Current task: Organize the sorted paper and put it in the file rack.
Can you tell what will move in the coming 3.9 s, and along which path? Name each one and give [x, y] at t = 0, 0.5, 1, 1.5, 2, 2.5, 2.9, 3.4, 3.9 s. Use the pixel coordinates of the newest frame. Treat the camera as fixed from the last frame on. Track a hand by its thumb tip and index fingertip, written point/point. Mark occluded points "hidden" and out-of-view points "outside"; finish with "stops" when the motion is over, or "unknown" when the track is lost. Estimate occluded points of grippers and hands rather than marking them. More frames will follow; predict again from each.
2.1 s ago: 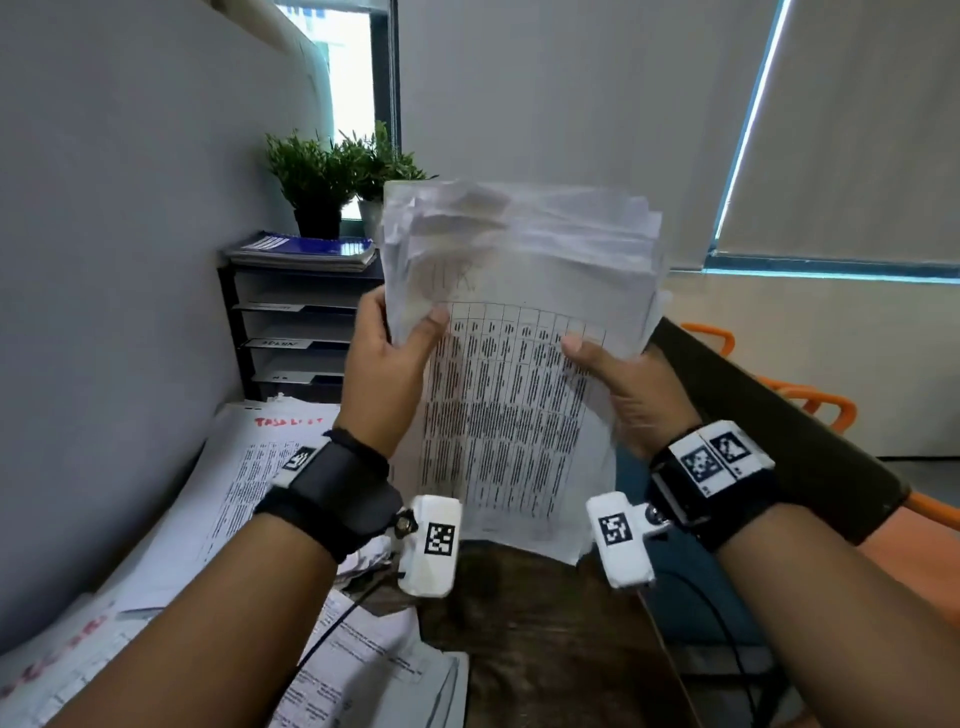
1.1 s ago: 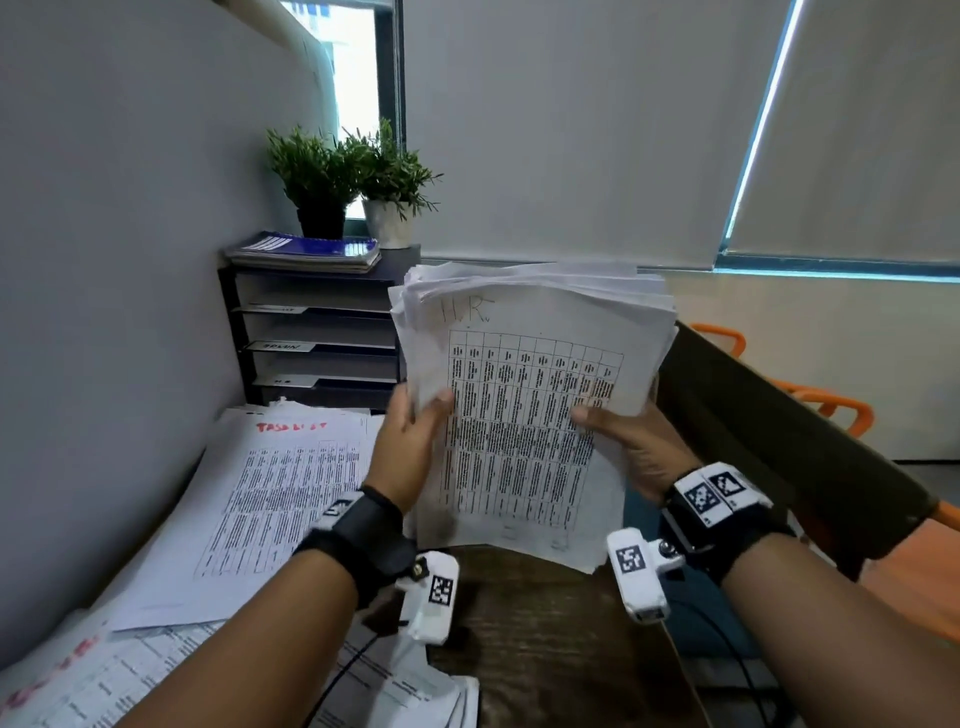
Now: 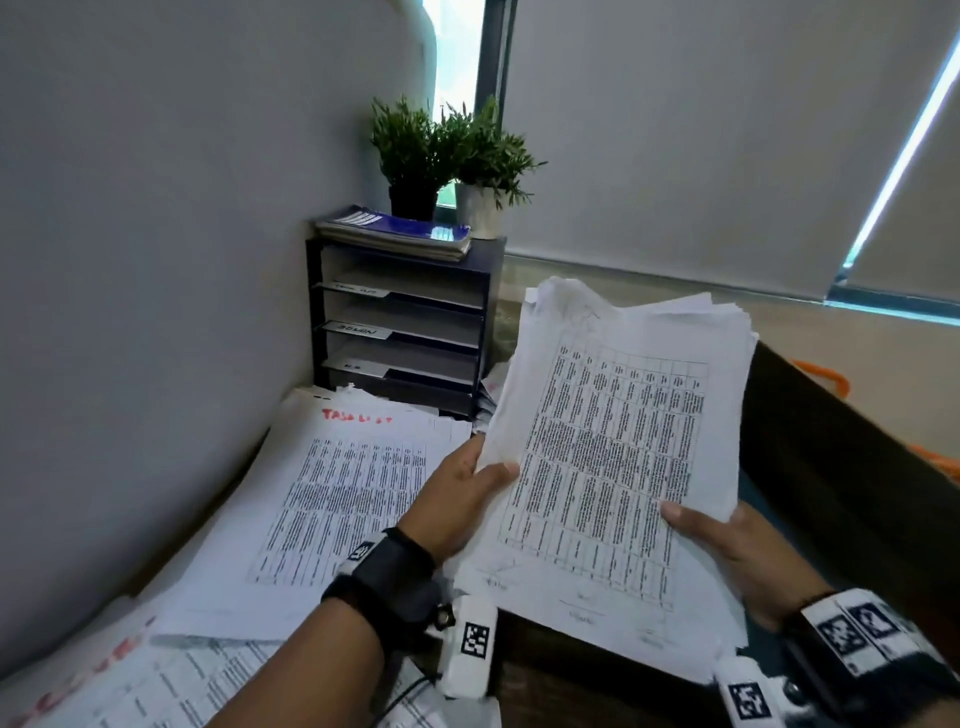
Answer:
paper stack marked HR: [607, 465] [582, 456] [549, 440] [424, 462] [359, 451] [340, 433] [370, 407] [401, 382] [405, 365]
left hand: [510, 462]/[521, 445] [446, 413]/[510, 432] [486, 490]/[491, 474] [363, 535]/[358, 516] [300, 514]/[300, 507] [287, 496]/[284, 496] [323, 438]/[327, 437] [380, 401]/[397, 417] [404, 385]/[422, 403]
right hand: [671, 519]/[648, 482] [637, 502]/[620, 473] [585, 485]/[579, 456] [478, 494]/[469, 475] [412, 467]/[411, 466] [502, 466]/[488, 466] [503, 475]/[495, 476] [549, 477]/[548, 487] [565, 469]/[558, 476]

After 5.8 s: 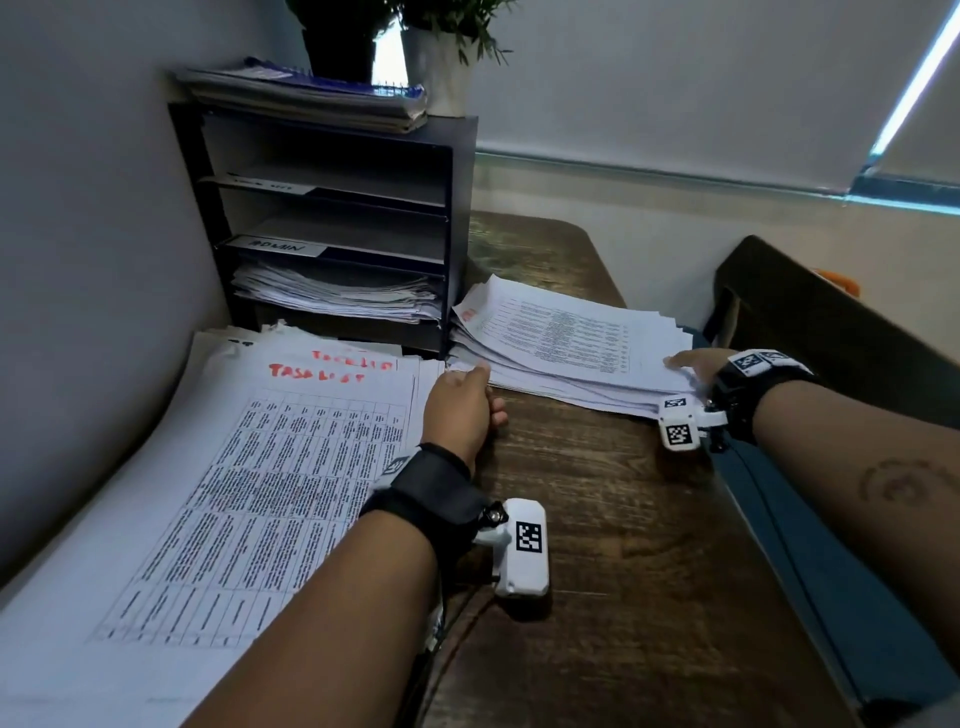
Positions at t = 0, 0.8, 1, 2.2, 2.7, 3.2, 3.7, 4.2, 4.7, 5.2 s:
paper stack marked Admin: [570, 342] [617, 408] [621, 424] [671, 358] [668, 395] [633, 464] [610, 366] [671, 439] [537, 427] [356, 428]
left hand: [484, 364]/[486, 385] [570, 408]/[553, 418] [556, 446]/[535, 431] [519, 327]/[549, 169] [548, 146]/[544, 71] [533, 289]/[492, 246] [528, 153]/[456, 148] [484, 347]/[477, 358] [400, 460]/[414, 451] [195, 476]/[231, 436]
right hand: [665, 362]/[674, 383] [646, 496]/[624, 500] [688, 491]/[662, 481] [889, 386]/[869, 290] [946, 279]/[867, 221] [866, 427]/[781, 342] [781, 321]/[756, 259] [799, 417]/[770, 340] [601, 407]/[591, 379] [424, 395]/[421, 375]

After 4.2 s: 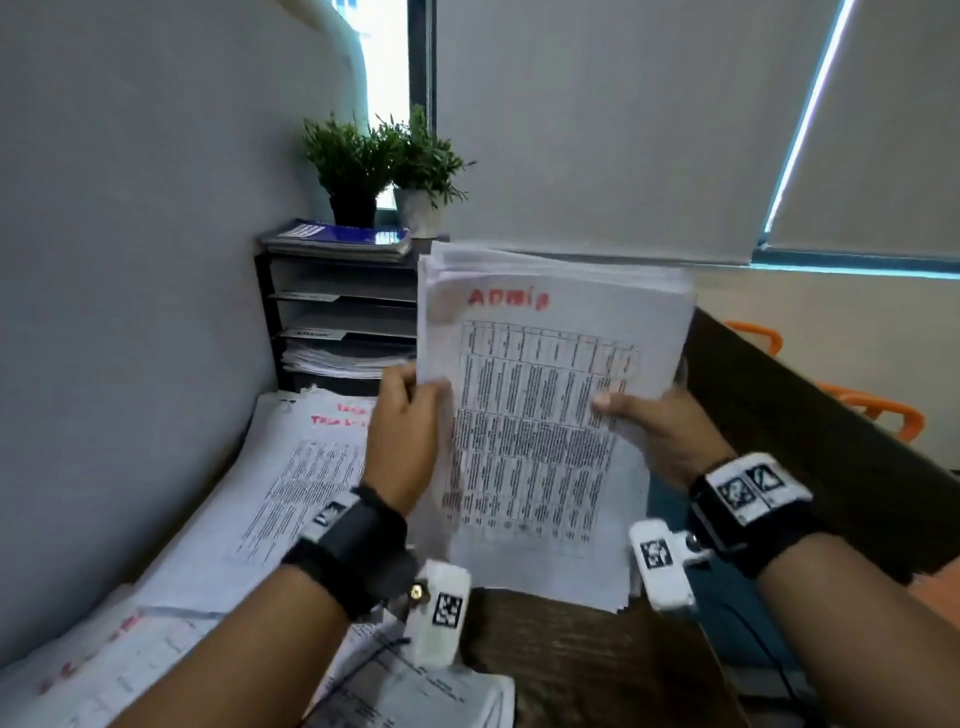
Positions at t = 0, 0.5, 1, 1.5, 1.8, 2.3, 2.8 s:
paper stack marked Admin: [543, 425] [459, 429] [325, 421] [262, 377] [278, 366] [316, 332] [335, 322]
left hand: [437, 379]/[435, 385] [400, 449]/[408, 448] [285, 467]/[302, 445] [182, 397]/[249, 406] [295, 399]/[295, 396] [313, 349]/[312, 352] [341, 355]/[354, 358]
right hand: [591, 404]/[590, 370] [515, 416]/[517, 404] [414, 420]/[412, 411] [376, 399]/[371, 404] [371, 377]/[385, 390] [426, 434]/[426, 446] [469, 476]/[474, 458]

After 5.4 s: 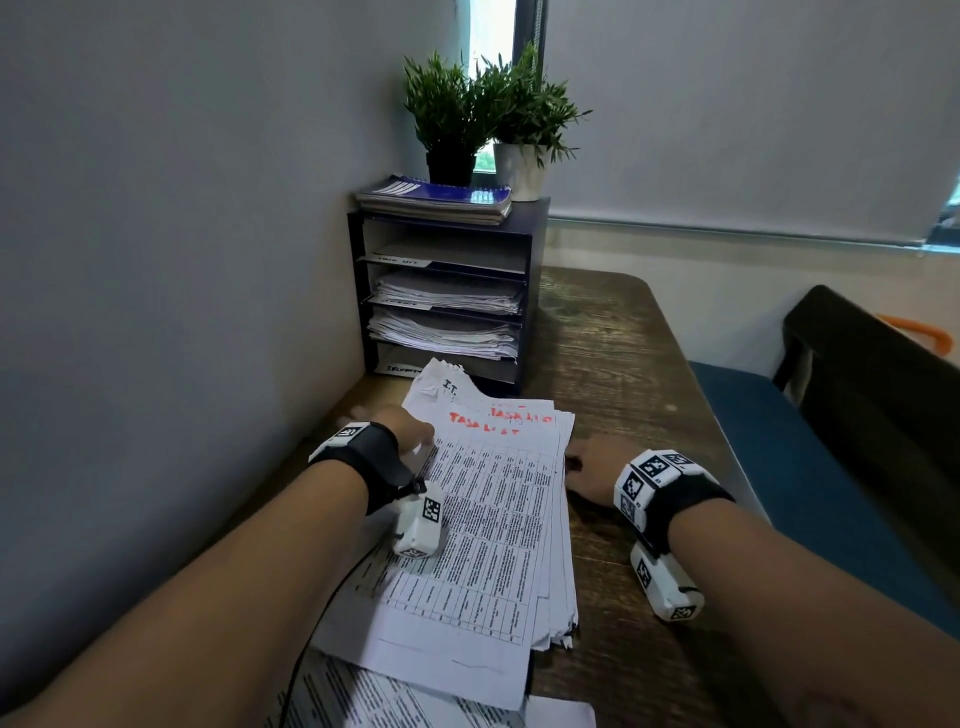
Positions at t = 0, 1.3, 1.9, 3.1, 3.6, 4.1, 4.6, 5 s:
paper stack marked Task List: [473, 525] [623, 366] [657, 356] [653, 345] [648, 353] [594, 348] [476, 350] [419, 352]
left hand: [445, 445]/[418, 437] [546, 282]/[525, 292] [541, 267]/[534, 286] [559, 310]/[544, 308] [550, 366]/[547, 355] [507, 368]/[509, 368] [402, 370]/[426, 367] [323, 368]/[359, 320]
right hand: [559, 469]/[561, 457] [656, 329]/[663, 303] [698, 329]/[704, 300] [676, 352]/[683, 319] [658, 401]/[677, 367] [628, 410]/[627, 391] [534, 388]/[527, 375] [492, 399]/[483, 393]

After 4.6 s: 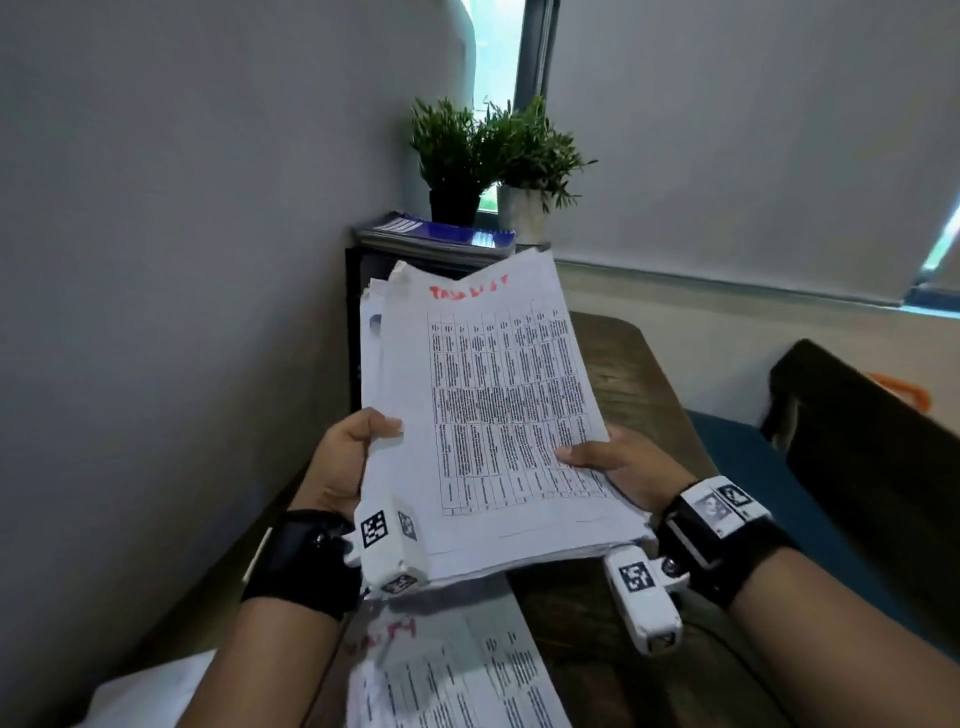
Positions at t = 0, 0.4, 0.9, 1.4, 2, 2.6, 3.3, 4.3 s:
paper stack marked Task List: [487, 413] [409, 409] [400, 408] [405, 343] [367, 335] [399, 301] [426, 317] [426, 317]
paper stack marked Security: [442, 668] [442, 668] [442, 668] [442, 668] [442, 668] [442, 668] [442, 668] outside
left hand: [399, 427]/[426, 425] [313, 429]/[354, 369] [288, 389]/[341, 365] [317, 359]/[409, 350] [386, 371]/[406, 359] [380, 362]/[386, 359] [366, 370]/[365, 370] [367, 722]/[324, 686]
right hand: [548, 455]/[535, 435] [495, 460]/[485, 452] [494, 465]/[479, 449] [485, 387]/[478, 422] [430, 421]/[408, 360] [474, 327]/[455, 301] [454, 370]/[448, 359] [479, 674]/[534, 678]

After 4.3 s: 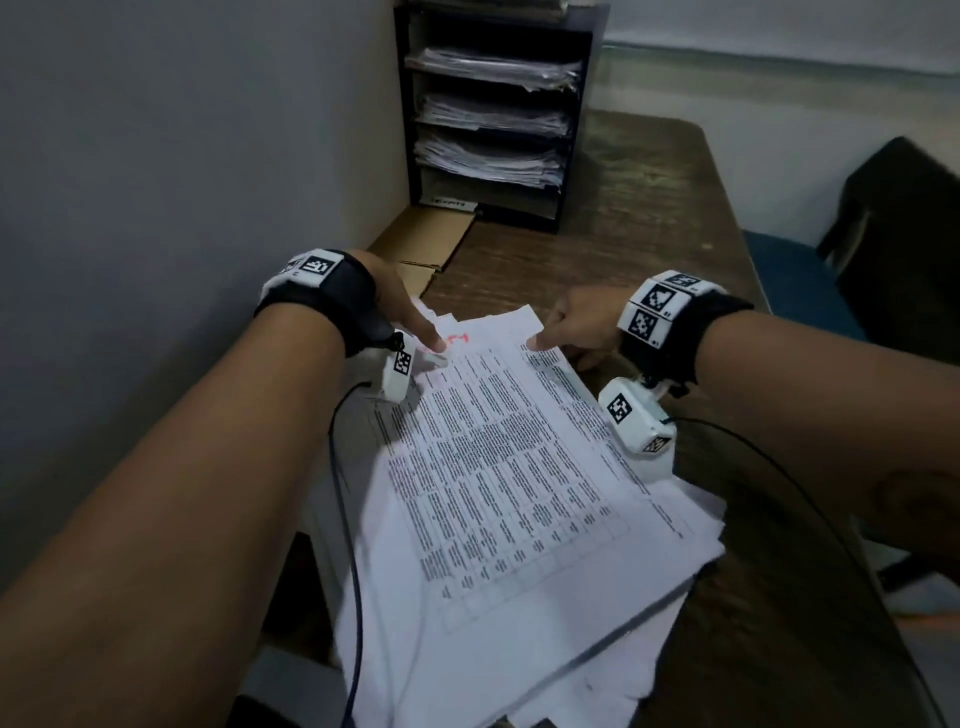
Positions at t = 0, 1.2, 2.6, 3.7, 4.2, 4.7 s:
paper stack marked Security: [502, 488] [602, 284] [683, 153] [666, 178] [682, 195] [726, 55]
left hand: [449, 355]/[417, 347] [518, 194]/[507, 208] [587, 87]/[567, 48] [576, 146]/[558, 137] [611, 64]/[592, 38] outside
right hand: [523, 348]/[562, 359] [678, 255]/[679, 233] [801, 34]/[811, 0] [718, 215]/[732, 180] [761, 127]/[768, 90] outside

